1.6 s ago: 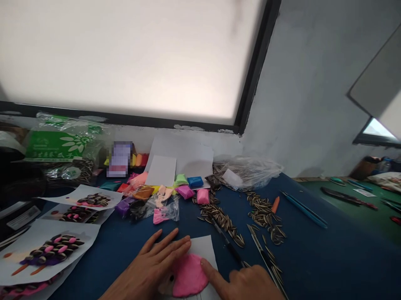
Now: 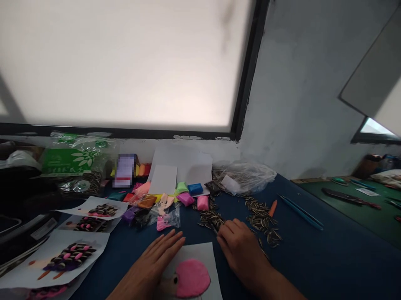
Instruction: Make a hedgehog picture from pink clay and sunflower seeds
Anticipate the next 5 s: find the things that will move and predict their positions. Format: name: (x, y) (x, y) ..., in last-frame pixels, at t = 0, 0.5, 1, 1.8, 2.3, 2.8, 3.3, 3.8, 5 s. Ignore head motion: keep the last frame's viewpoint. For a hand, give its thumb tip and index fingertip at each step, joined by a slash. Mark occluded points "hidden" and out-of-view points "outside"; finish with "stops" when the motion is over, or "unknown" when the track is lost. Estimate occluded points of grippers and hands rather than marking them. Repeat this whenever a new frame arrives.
clear bag of pink clay: (168, 220) (168, 220) (168, 220) (176, 215) (179, 217) (182, 215) (180, 216) (178, 218) (176, 210)
left hand: (180, 297)/(186, 240) outside/(178, 246) outside/(180, 247) (167, 225)/(183, 217) (171, 223)/(186, 216) (173, 223)/(186, 218) (171, 217)/(181, 208) (174, 217)/(175, 221) (181, 217)/(179, 208)
right hand: (223, 235)/(220, 241) (221, 238)/(219, 245) (221, 245)/(217, 250) (219, 248)/(215, 257) (214, 246)/(210, 252) (187, 232)/(182, 224) (189, 232)/(186, 227) (183, 220)/(183, 220) (186, 213)/(190, 220)

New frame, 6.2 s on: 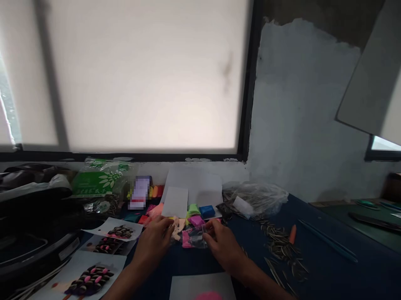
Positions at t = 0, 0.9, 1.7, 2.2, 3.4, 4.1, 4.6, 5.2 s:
clear bag of pink clay: (194, 238) (196, 242) (194, 242) hidden (203, 240) stops
clear bag of orange-brown clay: (158, 219) (161, 221) (169, 207) (178, 233) (192, 262) (194, 253) (198, 249) (200, 253)
left hand: (174, 225)/(176, 225) (164, 229)/(171, 226) (170, 208)/(174, 205) (184, 222)/(183, 220) (187, 246)/(183, 258) (198, 251)/(189, 250) (203, 259)/(198, 242) (201, 244)/(197, 254)
right hand: (204, 234)/(202, 232) (201, 243)/(196, 249) (198, 263)/(195, 269) unknown

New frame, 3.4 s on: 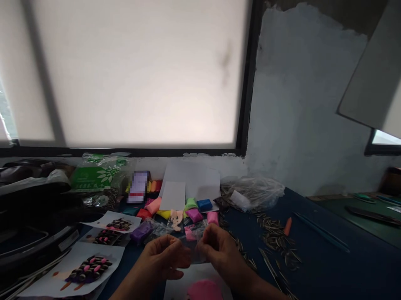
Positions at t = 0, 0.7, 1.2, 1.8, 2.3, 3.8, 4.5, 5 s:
clear bag of orange-brown clay: (187, 252) (188, 244) (193, 240) (194, 244) (193, 247) (171, 238) stops
small piece of orange-brown clay: hidden hidden hidden hidden hidden (205, 253) (208, 258) (209, 262)
left hand: (182, 237)/(179, 248) (193, 242)/(184, 241) (197, 249)/(194, 233) (196, 235)/(193, 245) (202, 237)/(198, 246) (206, 240)/(199, 260) (208, 256)/(200, 267) (216, 254)/(215, 289)
right hand: (197, 247)/(202, 246) (201, 249)/(196, 250) (203, 246)/(199, 249) (197, 250)/(198, 254) (196, 254)/(194, 259) (208, 257)/(201, 261) (213, 262)/(207, 259) (205, 269)/(202, 263)

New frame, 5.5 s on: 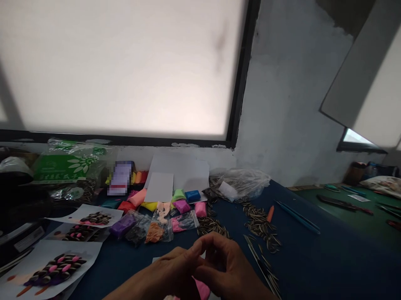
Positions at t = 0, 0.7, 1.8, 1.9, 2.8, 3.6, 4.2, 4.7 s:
paper with pink clay hedgehog: (200, 288) (200, 288) (200, 288) (200, 288) (200, 288) (176, 277) (172, 278) (173, 278)
small piece of orange-brown clay: (197, 258) (197, 262) (198, 264) (199, 265) (196, 267) (199, 268) (194, 286) (191, 287)
left hand: (200, 240)/(210, 282) (204, 266)/(205, 289) (204, 261)/(196, 275) (208, 265)/(198, 277) (173, 230)/(169, 243) (160, 237)/(165, 245) (163, 233)/(165, 241) (164, 233)/(164, 242)
right hand: (190, 270)/(192, 256) (196, 269)/(193, 267) (199, 266)/(196, 272) (203, 267)/(199, 272) (196, 268)/(196, 278) (201, 271)/(197, 277) (201, 279)/(196, 292) (199, 282)/(195, 296)

